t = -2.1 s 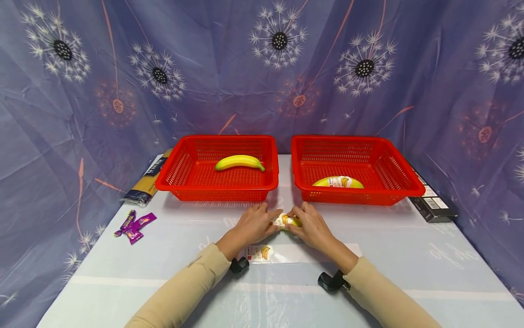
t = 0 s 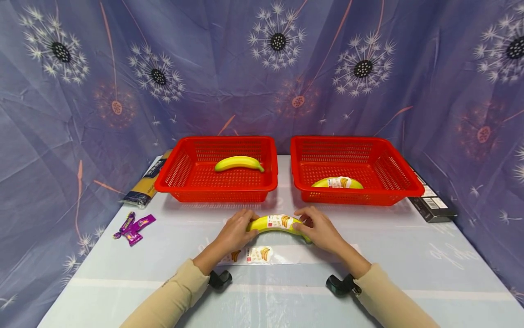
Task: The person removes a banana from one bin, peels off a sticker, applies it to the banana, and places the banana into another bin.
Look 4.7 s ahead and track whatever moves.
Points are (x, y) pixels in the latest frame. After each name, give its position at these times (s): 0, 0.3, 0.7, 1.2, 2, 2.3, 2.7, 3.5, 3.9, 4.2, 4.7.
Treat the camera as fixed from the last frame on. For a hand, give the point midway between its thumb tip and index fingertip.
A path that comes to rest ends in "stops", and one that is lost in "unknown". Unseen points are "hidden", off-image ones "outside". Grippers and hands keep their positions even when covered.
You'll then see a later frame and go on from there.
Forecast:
yellow banana: (280, 223) (280, 224) (279, 223) (284, 218) (346, 171) (348, 177) (341, 168) (325, 172) stops
left hand: (258, 228) (258, 228) (258, 228) (262, 222) (324, 174) (327, 179) (321, 172) (319, 177) (317, 171) (313, 169) (263, 151)
right hand: (296, 222) (322, 208) (352, 195) (354, 194) (355, 195) (355, 195) (355, 195) (355, 195) (354, 195) (346, 197) (305, 192)

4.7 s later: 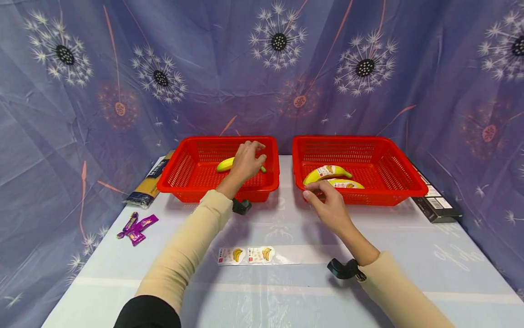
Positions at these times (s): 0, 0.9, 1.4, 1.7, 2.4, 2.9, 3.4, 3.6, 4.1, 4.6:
yellow banana: (239, 163) (239, 163) (242, 158) (243, 159) (241, 151) (240, 136) (246, 194) (250, 212) (272, 221) (279, 219)
left hand: (264, 151) (231, 141) (228, 153) (228, 162) (224, 155) (221, 149) (224, 206) (229, 221) (255, 226) (264, 222)
right hand: (306, 192) (267, 174) (267, 183) (266, 184) (266, 183) (267, 178) stops

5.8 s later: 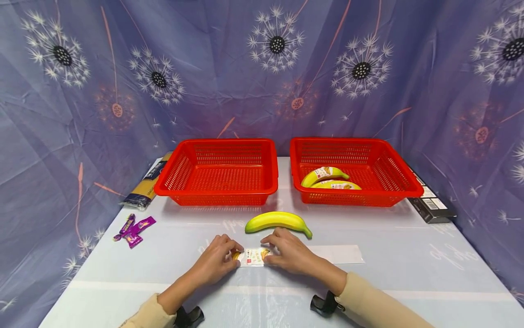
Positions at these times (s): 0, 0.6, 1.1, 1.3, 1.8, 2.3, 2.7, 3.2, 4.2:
white printed banana sticker: (259, 257) (259, 257) (259, 257) (259, 257) (259, 257) (259, 258) (258, 259) (274, 246) (280, 232)
left hand: (240, 261) (241, 263) (241, 262) (241, 262) (241, 262) (241, 262) (241, 263) (247, 256) (273, 235)
right hand: (263, 255) (262, 259) (262, 261) (262, 261) (262, 261) (263, 259) (263, 262) (277, 246) (285, 233)

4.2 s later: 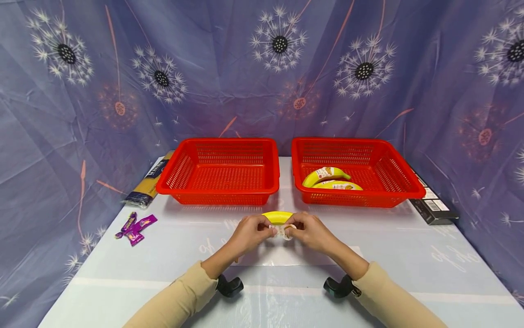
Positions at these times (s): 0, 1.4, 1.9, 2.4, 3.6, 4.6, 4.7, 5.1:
white printed banana sticker: (281, 231) (278, 217) stops
left hand: (274, 234) (271, 217) (270, 216) (269, 218) (274, 219) (270, 220) stops
right hand: (286, 233) (288, 220) (289, 219) (289, 217) (283, 221) stops

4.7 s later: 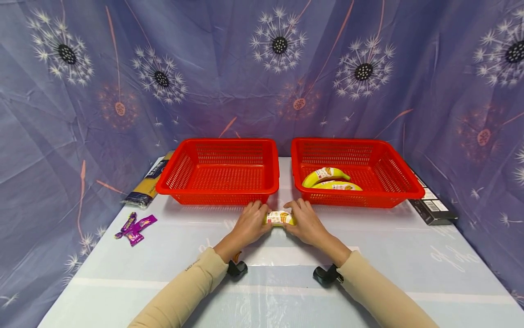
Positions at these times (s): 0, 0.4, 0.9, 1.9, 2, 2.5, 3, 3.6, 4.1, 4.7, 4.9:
left hand: (270, 220) (270, 220) (270, 220) (274, 221) (274, 221) (272, 218) (272, 218) (272, 218) (272, 218) (262, 221) (258, 222)

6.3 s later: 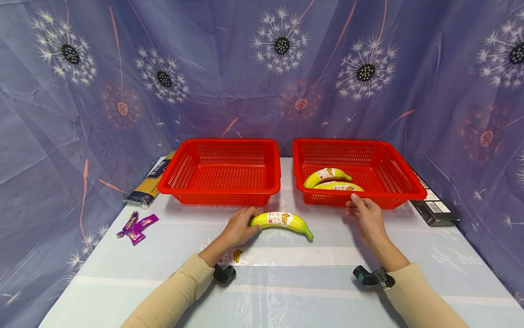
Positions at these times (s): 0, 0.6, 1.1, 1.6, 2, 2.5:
yellow banana: (280, 220) (287, 215) (333, 172) (341, 163) (336, 175) hidden
white printed banana sticker: (280, 219) (285, 213) (329, 169) (338, 162) (335, 173) hidden
left hand: (261, 224) (267, 218) (308, 178) (322, 170) (323, 176) unknown

